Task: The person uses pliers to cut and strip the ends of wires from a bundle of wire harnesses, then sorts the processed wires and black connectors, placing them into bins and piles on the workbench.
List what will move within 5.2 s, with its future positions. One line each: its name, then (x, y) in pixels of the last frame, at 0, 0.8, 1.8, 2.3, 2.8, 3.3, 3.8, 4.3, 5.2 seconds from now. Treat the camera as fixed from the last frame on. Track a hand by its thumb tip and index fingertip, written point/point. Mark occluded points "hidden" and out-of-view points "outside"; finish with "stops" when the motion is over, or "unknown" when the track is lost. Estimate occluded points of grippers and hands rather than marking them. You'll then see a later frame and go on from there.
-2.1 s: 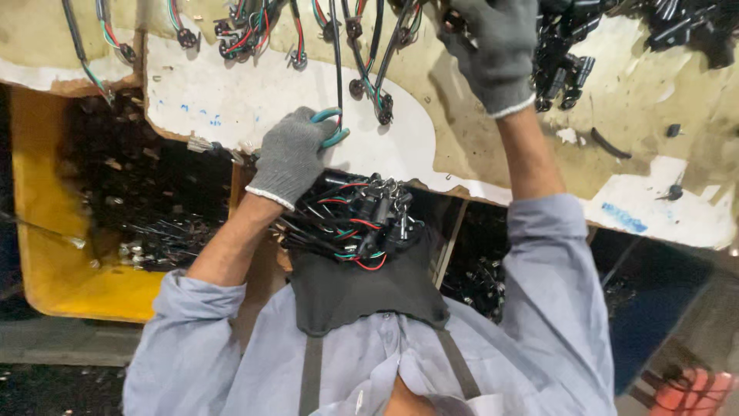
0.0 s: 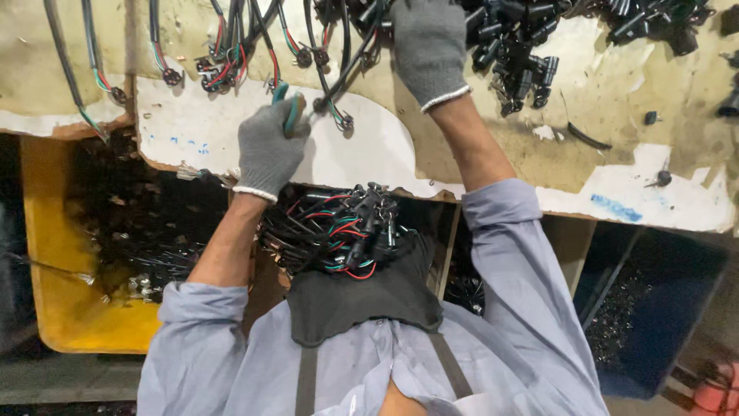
teal and yellow handled pliers: (286, 106) (266, 126) (386, 369) (333, 131) (310, 133) (259, 125) (338, 180) (318, 239) (336, 172)
black sleeved wire harness: (356, 58) (355, 82) (314, 199) hidden hidden hidden hidden hidden hidden
black sleeved wire harness: (345, 40) (345, 40) (345, 40) (349, 75) (344, 70) (326, 85) (361, 106) (349, 151) hidden
black sleeved wire harness: (316, 58) (316, 58) (316, 58) (316, 58) (329, 80) (337, 90) (360, 122) (346, 159) (334, 140)
black cylindrical key switch: hidden hidden hidden hidden (535, 74) (388, 185) (378, 200) hidden hidden
left hand: (308, 121)/(302, 97) (306, 143)/(305, 118) (397, 348)/(411, 325) (359, 163)/(336, 156) (313, 142)/(318, 129) (302, 148)/(302, 133) (363, 190)/(369, 154) (368, 267)/(368, 252) (359, 190)/(353, 188)
right hand: (389, 16)/(400, 7) (387, 142)/(413, 140) (362, 259)/(362, 243) (460, 55)/(497, 52) (512, 73)/(533, 55) (361, 192)/(382, 175) (351, 225)/(358, 183) (363, 243)/(365, 218) (374, 194)/(386, 186)

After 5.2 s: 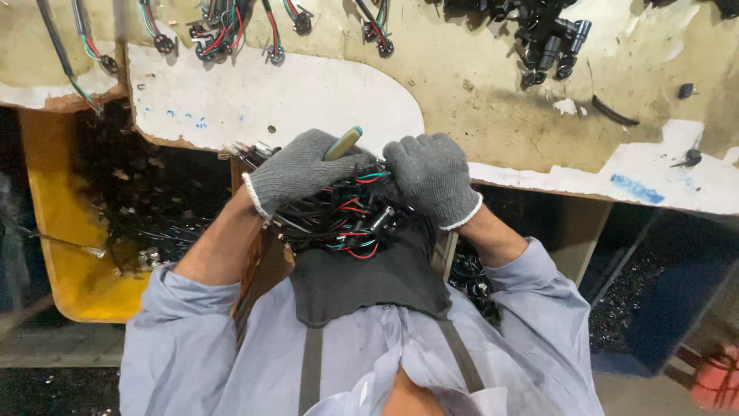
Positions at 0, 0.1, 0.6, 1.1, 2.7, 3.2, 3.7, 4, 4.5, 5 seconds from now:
teal and yellow handled pliers: (342, 147) (344, 139) (123, 117) (341, 108) (203, 179) (425, 63) (375, 105) (379, 90) (359, 118) (306, 194)
black sleeved wire harness: (329, 110) (325, 107) (302, 89) (362, 31) (405, 131) hidden hidden hidden hidden hidden
black sleeved wire harness: hidden hidden outside outside outside outside (318, 43) (314, 45) (325, 89) (338, 116)
black cylindrical key switch: hidden hidden hidden hidden hidden hidden hidden outside (403, 164) hidden
left hand: (365, 166)/(359, 164) (358, 168)/(373, 151) (278, 99)/(242, 76) (353, 128)/(353, 109) (325, 193)/(331, 194) (438, 78)/(425, 65) (377, 102)/(370, 100) (389, 130)/(380, 96) (387, 155)/(394, 124) (354, 220)/(365, 219)
right hand: (381, 170)/(394, 162) (377, 171)/(402, 157) (371, 203)/(374, 177) (419, 260)/(406, 240) (368, 213)/(391, 188) (365, 263)/(360, 213) outside outside (381, 193)/(396, 134) (362, 208)/(367, 172)

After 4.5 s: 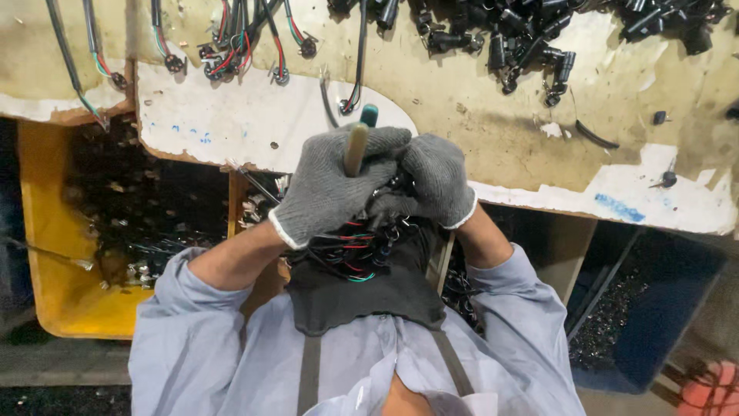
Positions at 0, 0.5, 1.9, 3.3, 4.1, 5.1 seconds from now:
teal and yellow handled pliers: (360, 139) (311, 211) (324, 98) (366, 158) (365, 178) (342, 321)
black sleeved wire harness: (329, 112) (341, 137) hidden hidden hidden hidden
black sleeved wire harness: (361, 44) (361, 44) (353, 46) (438, 142) (422, 155) (366, 157)
black cylindrical key switch: (446, 42) (446, 42) (459, 42) (394, 189) (400, 206) hidden
left hand: (386, 174)/(393, 145) (357, 236)/(367, 235) (342, 120)/(330, 112) (378, 179)/(390, 148) (383, 199)/(373, 196) (365, 329)/(385, 289)
right hand: (379, 210)/(394, 154) (360, 224)/(365, 190) (452, 50)/(466, 29) (374, 216)/(373, 157) (386, 238)/(406, 191) (381, 237)/(386, 218)

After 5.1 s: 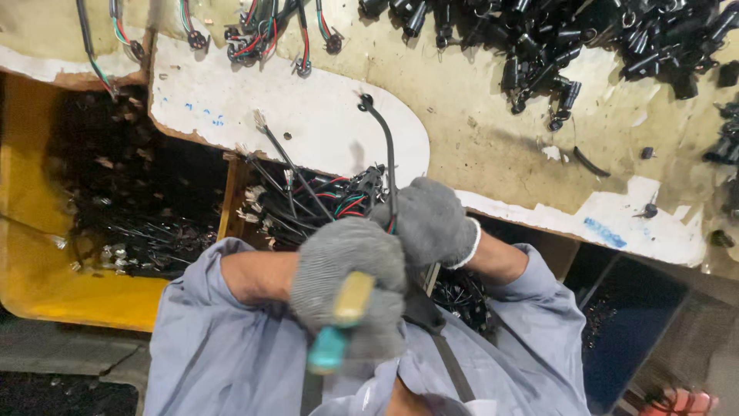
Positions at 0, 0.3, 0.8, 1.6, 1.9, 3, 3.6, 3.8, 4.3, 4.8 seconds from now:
teal and yellow handled pliers: (343, 318) (405, 356) (299, 49) (309, 120) (364, 156) (279, 112) (347, 136) (345, 132) (342, 7) (323, 99)
black sleeved wire harness: (389, 156) (352, 146) hidden hidden hidden hidden hidden hidden hidden hidden
black sleeved wire harness: hidden hidden hidden (355, 57) (409, 123) hidden hidden hidden hidden hidden
black sleeved wire harness: hidden hidden hidden hidden hidden hidden hidden hidden outside (308, 32)
black sleeved wire harness: hidden hidden hidden hidden hidden (311, 67) (351, 69) (350, 66) (361, 75) (361, 75)
black cylindrical key switch: hidden hidden hidden (392, 166) (390, 184) hidden hidden hidden hidden hidden
black cylindrical key switch: hidden hidden hidden hidden hidden hidden hidden hidden (450, 129) (450, 159)
left hand: (365, 328)/(389, 289) (465, 341)/(465, 289) (317, 70)/(307, 57) (346, 148)/(351, 122) (383, 178)/(395, 134) (310, 131)/(287, 134) (353, 154)/(344, 142) (350, 157)/(349, 130) (357, 29)/(343, 24) (345, 114)/(340, 109)
right hand: (385, 239)/(391, 220) (368, 259)/(364, 231) (384, 22)/outside (368, 190)/(391, 160) (366, 207)/(371, 154) (382, 307)/(366, 257) (421, 40)/(405, 21) (429, 53)/(423, 33) (464, 114)/(446, 116) (429, 160)/(439, 150)

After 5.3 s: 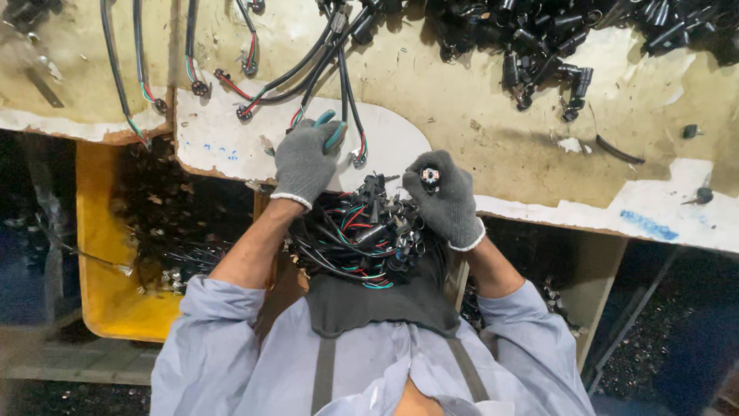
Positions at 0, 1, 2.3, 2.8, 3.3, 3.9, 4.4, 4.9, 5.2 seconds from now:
teal and yellow handled pliers: (329, 128) (340, 247) (342, 131) (381, 194) (395, 366) (333, 95) (319, 76) (307, 132) (325, 144)
black sleeved wire harness: (314, 81) (365, 154) hidden hidden hidden hidden hidden hidden hidden
black sleeved wire harness: (349, 92) (349, 92) (358, 94) (389, 149) (348, 206) (376, 163) hidden hidden hidden
black sleeved wire harness: hidden hidden hidden (309, 130) (309, 130) (331, 119) (355, 108) (360, 102) (386, 105)
black sleeved wire harness: (320, 99) (320, 99) (320, 99) (320, 99) (320, 99) (351, 72) (346, 98) (350, 82) (350, 82)
black cylindrical key switch: hidden hidden (521, 98) (408, 207) hidden hidden hidden hidden hidden
left hand: (343, 134)/(342, 124) (374, 288)/(384, 262) (361, 143)/(360, 127) (397, 207)/(408, 181) (422, 342)/(444, 313) (324, 112)/(308, 98) (347, 83)/(328, 83) (327, 163)/(310, 145) (342, 172)/(330, 158)
right hand: (407, 173)/(420, 165) (383, 252)/(383, 227) (524, 106)/(506, 92) (383, 237)/(387, 181) (388, 251)/(385, 238) (417, 261)/(397, 250) (420, 302)/(404, 281) unknown

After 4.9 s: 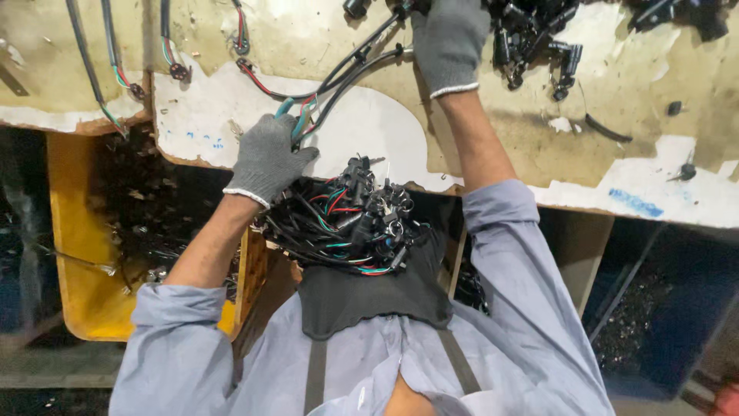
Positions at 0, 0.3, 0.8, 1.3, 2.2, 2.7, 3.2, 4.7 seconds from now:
teal and yellow handled pliers: (292, 117) (311, 128) (317, 117) (363, 171) (300, 90) (333, 123) (341, 138) (371, 177)
black sleeved wire harness: (346, 83) (373, 85) (375, 81) (399, 120) hidden hidden hidden hidden
black sleeved wire harness: (341, 67) (341, 67) (341, 67) (341, 67) (350, 46) (393, 68) (397, 100) (395, 129)
black cylindrical key switch: hidden (487, 30) (414, 162) (394, 194) hidden hidden hidden hidden
left hand: (314, 149)/(296, 130) (331, 157)/(317, 143) (332, 138)/(329, 120) (383, 184)/(393, 154) (320, 102)/(305, 103) (345, 139)/(341, 127) (347, 152)/(344, 143) (386, 204)/(398, 180)

